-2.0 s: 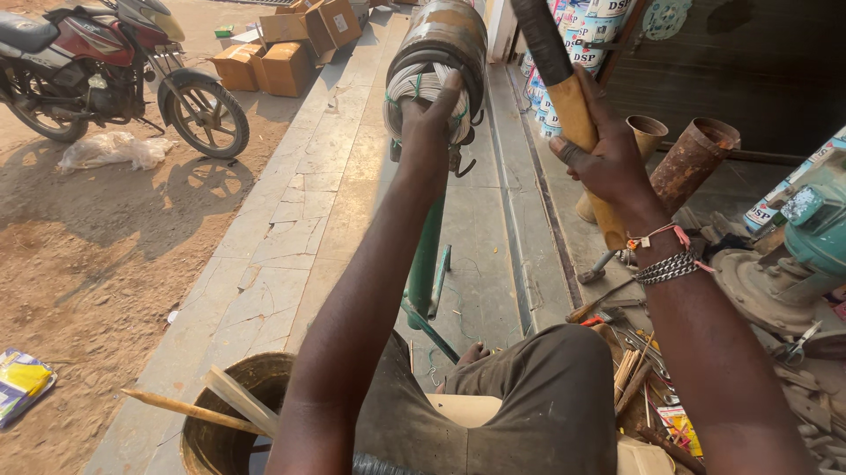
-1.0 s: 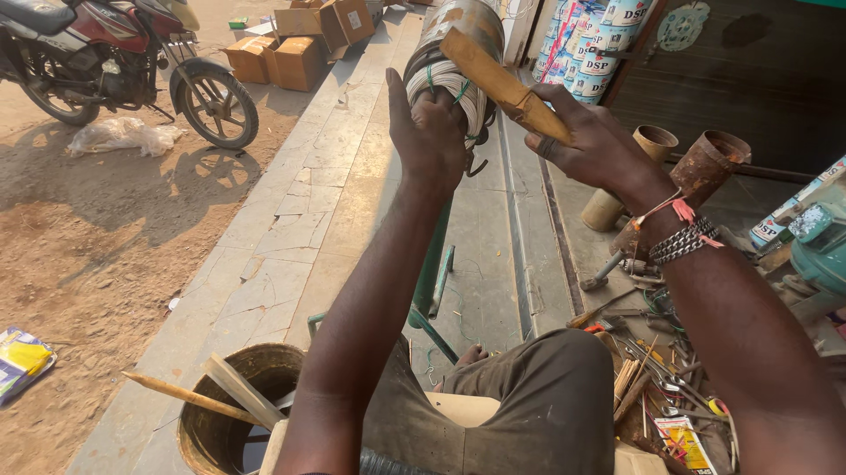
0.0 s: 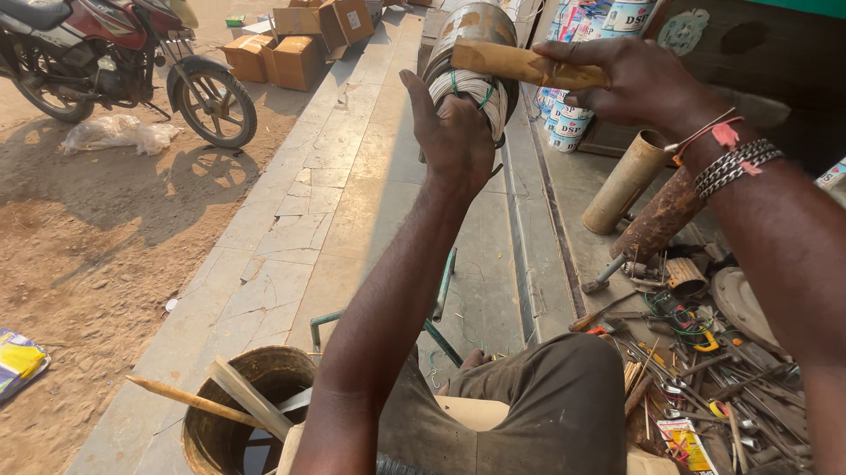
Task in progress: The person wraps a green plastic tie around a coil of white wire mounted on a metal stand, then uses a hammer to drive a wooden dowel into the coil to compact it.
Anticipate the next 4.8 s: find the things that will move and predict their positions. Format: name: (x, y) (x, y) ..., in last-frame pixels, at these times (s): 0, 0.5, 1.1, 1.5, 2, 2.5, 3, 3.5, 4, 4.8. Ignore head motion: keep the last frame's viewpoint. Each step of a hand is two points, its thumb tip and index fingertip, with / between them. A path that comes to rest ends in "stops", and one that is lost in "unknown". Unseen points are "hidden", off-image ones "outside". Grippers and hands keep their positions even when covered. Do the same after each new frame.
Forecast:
wooden stick with black taped end: (582, 74) (652, 61) (601, 80) (601, 107) (643, 54) (610, 91) (585, 126) (628, 71) (607, 99) (594, 157)
motor stator with white wire coil: (469, 69) (473, 63) (469, 66) (475, 70) (473, 71) (477, 62) (477, 66) (478, 48) (475, 64) (474, 66)
left hand: (407, 79)/(443, 127) (410, 78)/(449, 125) (518, 101)/(487, 107) (502, 120)/(494, 100) (523, 112)/(479, 87) (510, 137)/(490, 107) (514, 116)/(495, 111) (495, 143)/(492, 122) (508, 113)/(472, 100) (511, 134)/(486, 103)
right hand: (581, 84)/(563, 36) (579, 80)/(577, 28) (597, 109)/(571, 54) (588, 118)/(578, 62) (585, 89)/(600, 6) (586, 112)/(581, 43) (576, 125)/(584, 56) (587, 107)/(613, 24) (576, 122)/(602, 48) (557, 170)/(602, 98)

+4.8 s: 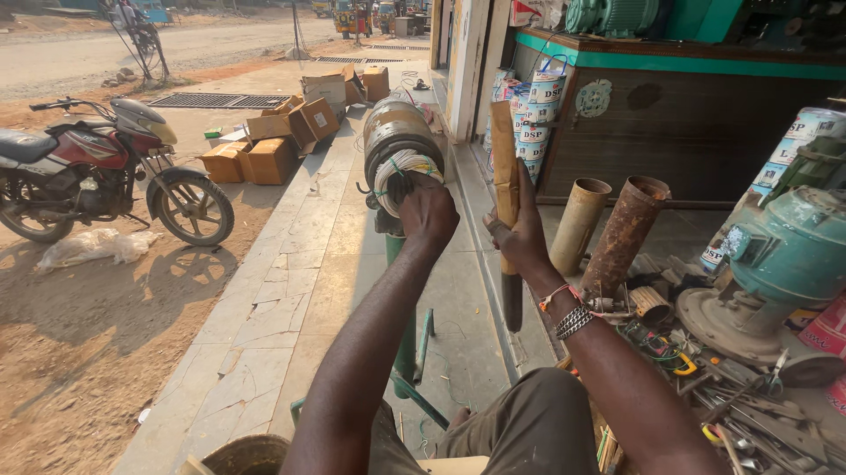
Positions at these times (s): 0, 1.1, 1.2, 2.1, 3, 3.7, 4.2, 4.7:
wooden stick with black taped end: (508, 211) (493, 212) (506, 203) (506, 187) (499, 167) (514, 123) (522, 144) (527, 142)
left hand: (442, 200)/(417, 178) (448, 206)/(426, 177) (454, 190)/(435, 174) (446, 187)/(426, 180) (453, 193)/(440, 199) (445, 199)/(440, 184) (453, 187)/(447, 179) (452, 186)/(448, 177)
right hand: (480, 225)/(503, 164) (479, 226)/(486, 165) (486, 215)/(510, 160) (494, 206)/(477, 148) (500, 193)/(471, 136) (499, 152)/(474, 88) (508, 176)/(489, 112) (509, 170)/(495, 95)

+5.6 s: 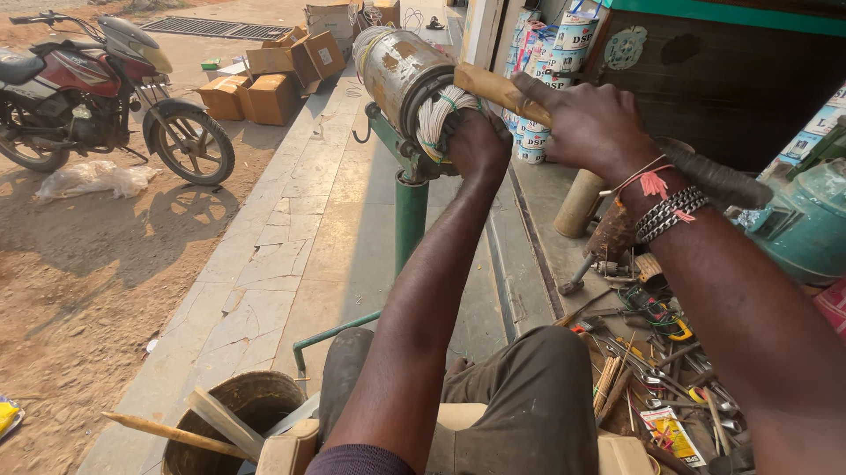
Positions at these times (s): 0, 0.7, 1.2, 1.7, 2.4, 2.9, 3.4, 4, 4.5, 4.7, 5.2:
wooden stick with black taped end: (568, 121) (559, 117) (585, 122) (520, 428) hidden hidden hidden outside stops
motor stator with white wire coil: (419, 87) (424, 89) (417, 89) (424, 113) (417, 79) (422, 81) (421, 89) (427, 111) (424, 123) (419, 124) (426, 131)
left hand: (495, 116)/(478, 125) (497, 136)/(476, 132) (478, 139)/(457, 126) (432, 223)/(448, 175) (428, 119)/(446, 67) (430, 138)/(444, 74) (399, 142)/(410, 81) (400, 128)/(405, 83) (389, 120)/(398, 94) (387, 119)/(394, 98) (397, 135)/(404, 114)
right hand: (560, 137)/(522, 72) (554, 137)/(529, 62) (549, 144)/(560, 46) (524, 458)/(483, 404) (448, 128)/(462, 66) (454, 139)/(454, 76) (460, 218)/(472, 158) outside/(478, 439) outside/(478, 461) stops

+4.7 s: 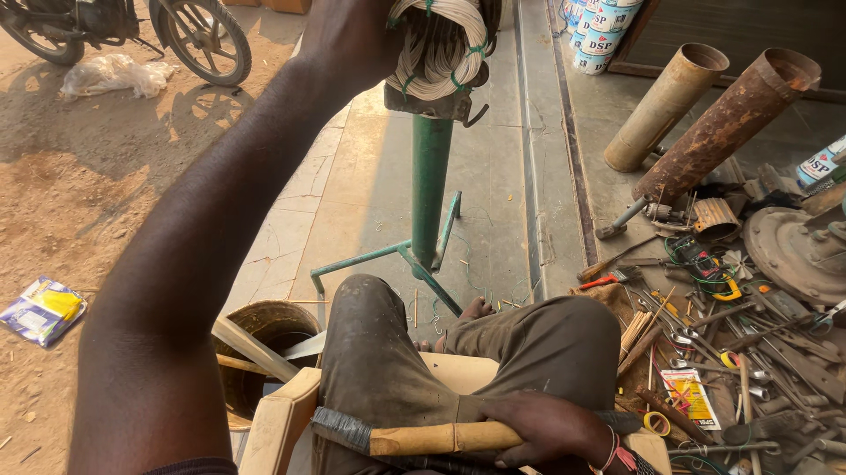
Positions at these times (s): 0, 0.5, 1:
left hand: (398, 28)/outside (412, 52)/(422, 21) unknown

